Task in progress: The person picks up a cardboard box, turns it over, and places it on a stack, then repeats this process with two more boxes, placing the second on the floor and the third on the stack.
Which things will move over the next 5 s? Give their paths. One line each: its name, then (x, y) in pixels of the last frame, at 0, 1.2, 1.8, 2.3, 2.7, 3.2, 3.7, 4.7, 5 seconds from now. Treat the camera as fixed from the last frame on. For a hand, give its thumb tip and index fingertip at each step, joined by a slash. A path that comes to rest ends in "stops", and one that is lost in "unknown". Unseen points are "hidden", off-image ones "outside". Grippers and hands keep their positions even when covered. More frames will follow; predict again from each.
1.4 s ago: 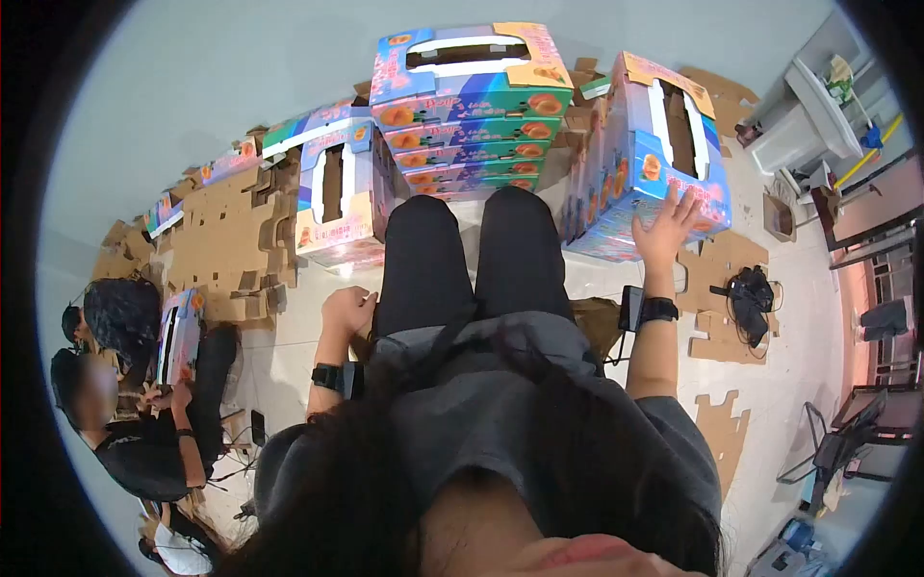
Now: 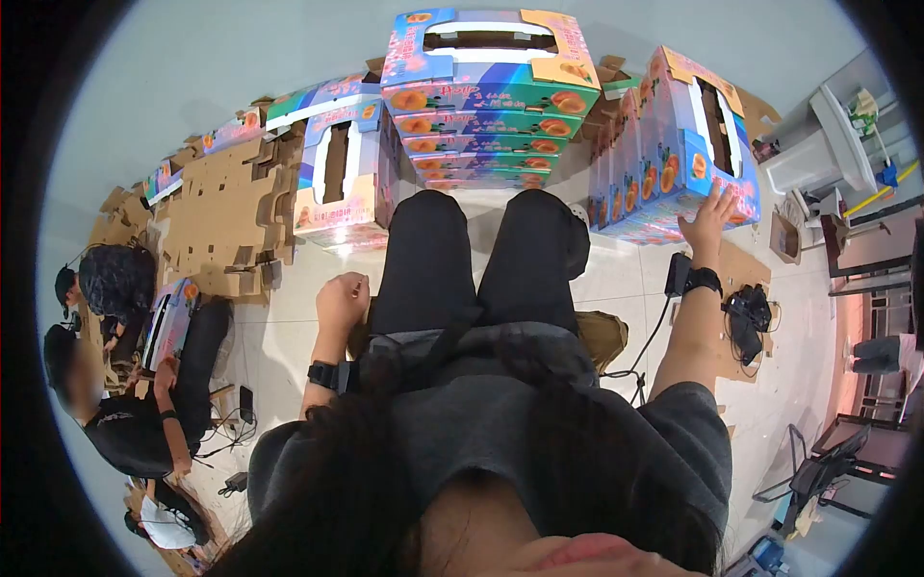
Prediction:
colorful peach-print cardboard box: (169, 323) (169, 323) (169, 323) (169, 323) (169, 323) (169, 323) (169, 323) (319, 141) (318, 139)
left hand: (365, 280)/(362, 283) (366, 279)/(358, 281) (368, 278)/(357, 283) (367, 277)/(356, 283) (366, 277)/(355, 282) (367, 275)/(355, 282) (365, 275)/(356, 280) (274, 198)/(282, 205) (276, 190)/(288, 190)
right hand: (685, 216)/(718, 179) (672, 173)/(692, 153) (679, 156)/(706, 141) (680, 161)/(709, 142) (682, 158)/(713, 140) (681, 154)/(714, 136) (587, 209)/(590, 201) (572, 282)/(576, 277) (573, 287)/(577, 284)

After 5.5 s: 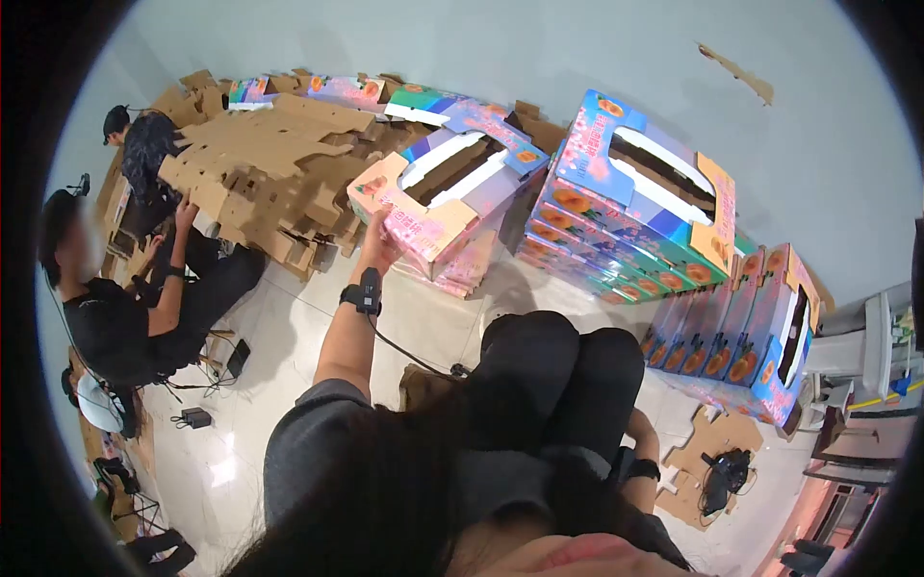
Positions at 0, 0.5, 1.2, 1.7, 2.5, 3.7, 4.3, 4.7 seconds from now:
colorful peach-print cardboard box: (448, 180) (442, 187) (464, 189) (462, 189) (462, 187) (444, 181) (449, 184) (453, 185)
left hand: (386, 206)/(401, 207) (388, 224)/(400, 221) (410, 241)/(414, 243) (417, 249)/(422, 249) (418, 243)/(431, 272) (386, 225)/(391, 227) (382, 223)/(389, 225) (373, 236)/(374, 238)
right hand: (613, 418)/(620, 411) (617, 407)/(622, 400) (618, 412)/(623, 407) (617, 415)/(621, 412) (620, 415)/(623, 411) (497, 234)/(477, 240) (497, 239)/(477, 254) (511, 264)/(477, 264)

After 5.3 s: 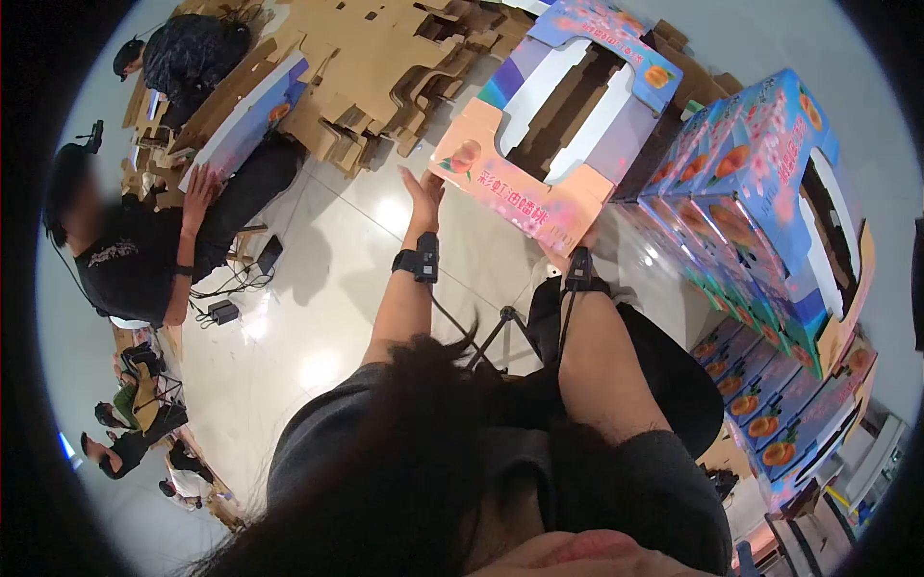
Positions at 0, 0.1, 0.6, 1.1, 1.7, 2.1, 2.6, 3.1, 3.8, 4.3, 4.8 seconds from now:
left hand: (407, 165)/(436, 162) (402, 164)/(437, 165) (450, 168)/(462, 173) (445, 180)/(460, 185) (395, 147)/(417, 140) (454, 150)/(455, 149) (451, 153)/(418, 133) (544, 234)/(542, 174) (434, 250)/(423, 215) (536, 353)/(538, 322) (500, 364)/(489, 358)
right hand: (596, 212)/(558, 197) (599, 214)/(562, 199) (599, 236)/(565, 224) (604, 236)/(571, 226) (627, 198)/(604, 205) (601, 181)/(588, 182) (585, 187)/(628, 206) (584, 212)/(622, 172) (665, 440)/(671, 430) (649, 455)/(649, 441) (669, 445)/(682, 433)

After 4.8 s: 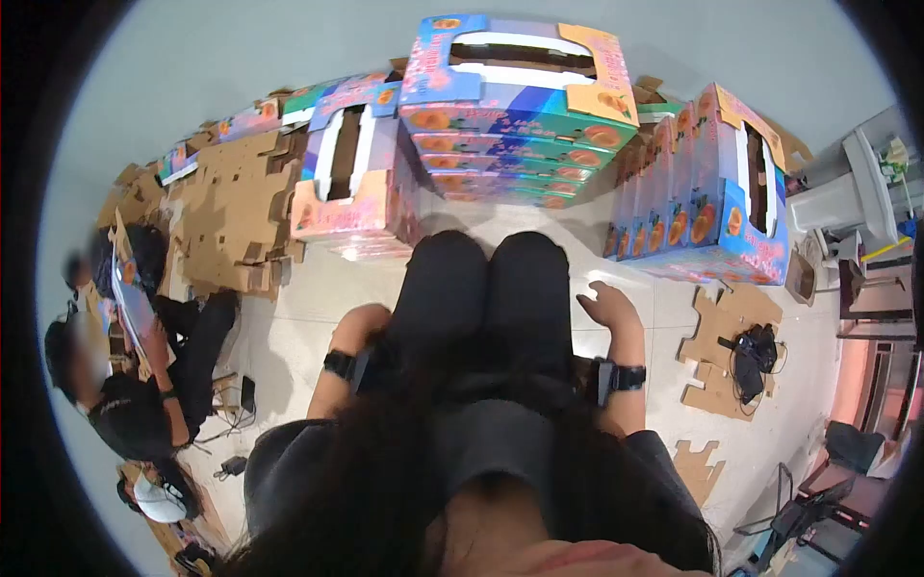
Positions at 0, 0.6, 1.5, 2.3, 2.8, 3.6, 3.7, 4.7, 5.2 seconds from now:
left hand: (392, 324)/(388, 330) (397, 337)/(389, 343) (396, 384)/(389, 379) (396, 359)/(390, 356) (395, 359)/(388, 359) (397, 364)/(393, 362) (390, 360)/(390, 357) (368, 240)/(347, 200) (397, 262)/(360, 202)
right hand: (579, 298)/(592, 285) (564, 361)/(567, 356) (572, 360)/(574, 354) (616, 360)/(619, 357) (659, 281)/(674, 284) (700, 233)/(724, 213) (697, 232)/(725, 208) (496, 392)/(522, 327) (491, 385)/(525, 312)

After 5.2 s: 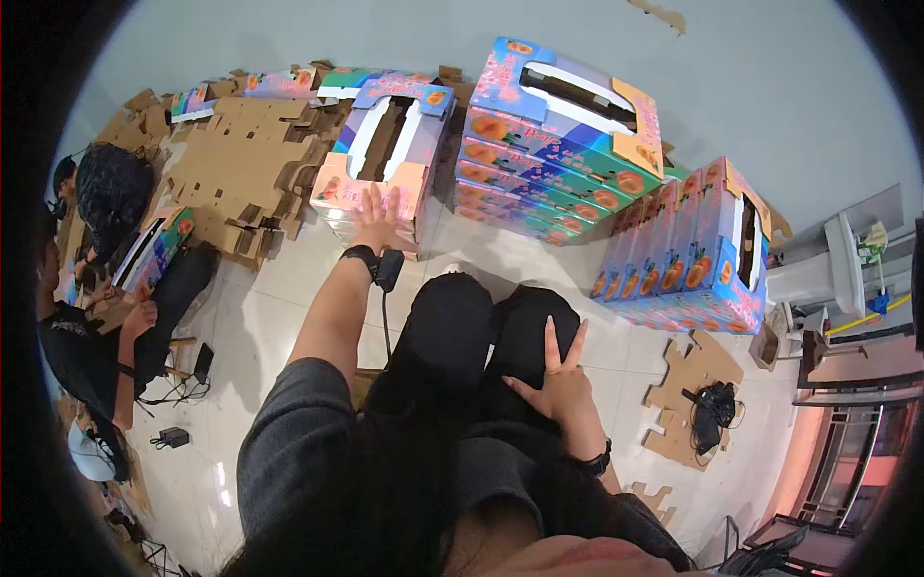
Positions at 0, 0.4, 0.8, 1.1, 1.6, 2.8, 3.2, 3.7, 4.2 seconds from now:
colorful peach-print cardboard box: (570, 107) (570, 107) (570, 107) (570, 107) (568, 107) (402, 176) (393, 206) (440, 219) (538, 268)
left hand: (416, 255)/(394, 187) (418, 254)/(394, 190) (421, 254)/(394, 190) (422, 253)/(394, 190) (465, 160)/(448, 119) (285, 247)/(302, 237) (285, 255)/(300, 249) (268, 269)/(288, 251) (381, 289)/(405, 265)
right hand: (511, 383)/(556, 316) (510, 381)/(549, 314) (510, 382)/(550, 315) (552, 314)/(575, 288) (652, 157)/(657, 159) (532, 181)/(544, 157) (509, 192)/(516, 183) (607, 277)/(598, 225) (669, 345)/(649, 332)

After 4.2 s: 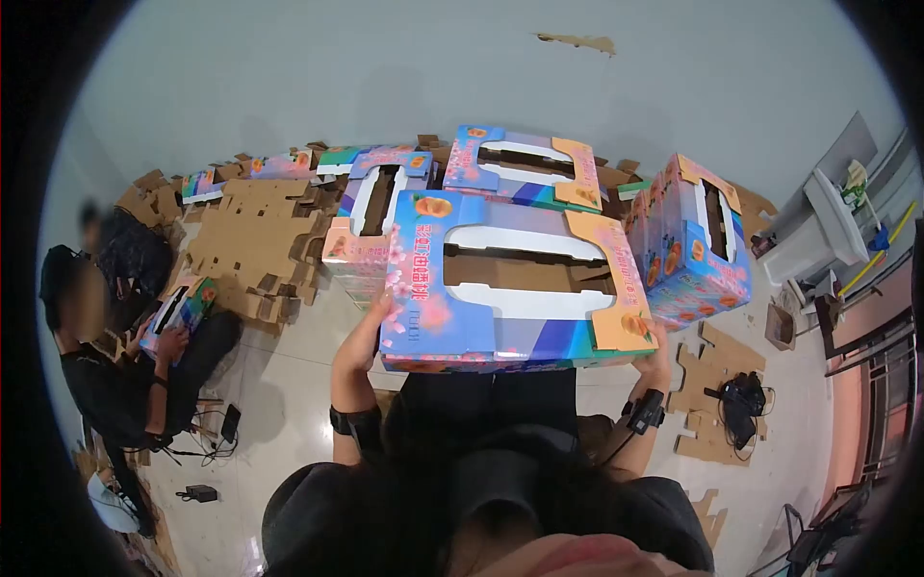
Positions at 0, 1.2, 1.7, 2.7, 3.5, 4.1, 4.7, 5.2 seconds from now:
colorful peach-print cardboard box: (517, 281) (517, 250) (559, 272) (549, 245) (557, 214) (731, 188) (725, 208) (720, 203)
left hand: (380, 291)/(400, 281) (362, 287)/(391, 274) (441, 301)/(461, 294) (450, 317)/(485, 309) (508, 348)/(481, 298) (508, 334)/(523, 338) (528, 344)/(522, 347) (531, 345)/(522, 346)
right hand: (649, 321)/(629, 316) (698, 245)/(643, 224) (649, 317)/(622, 298) (644, 357)/(641, 302) (576, 339)/(550, 317) (745, 303)/(733, 280) (770, 264)/(753, 264) (764, 258)/(746, 260)

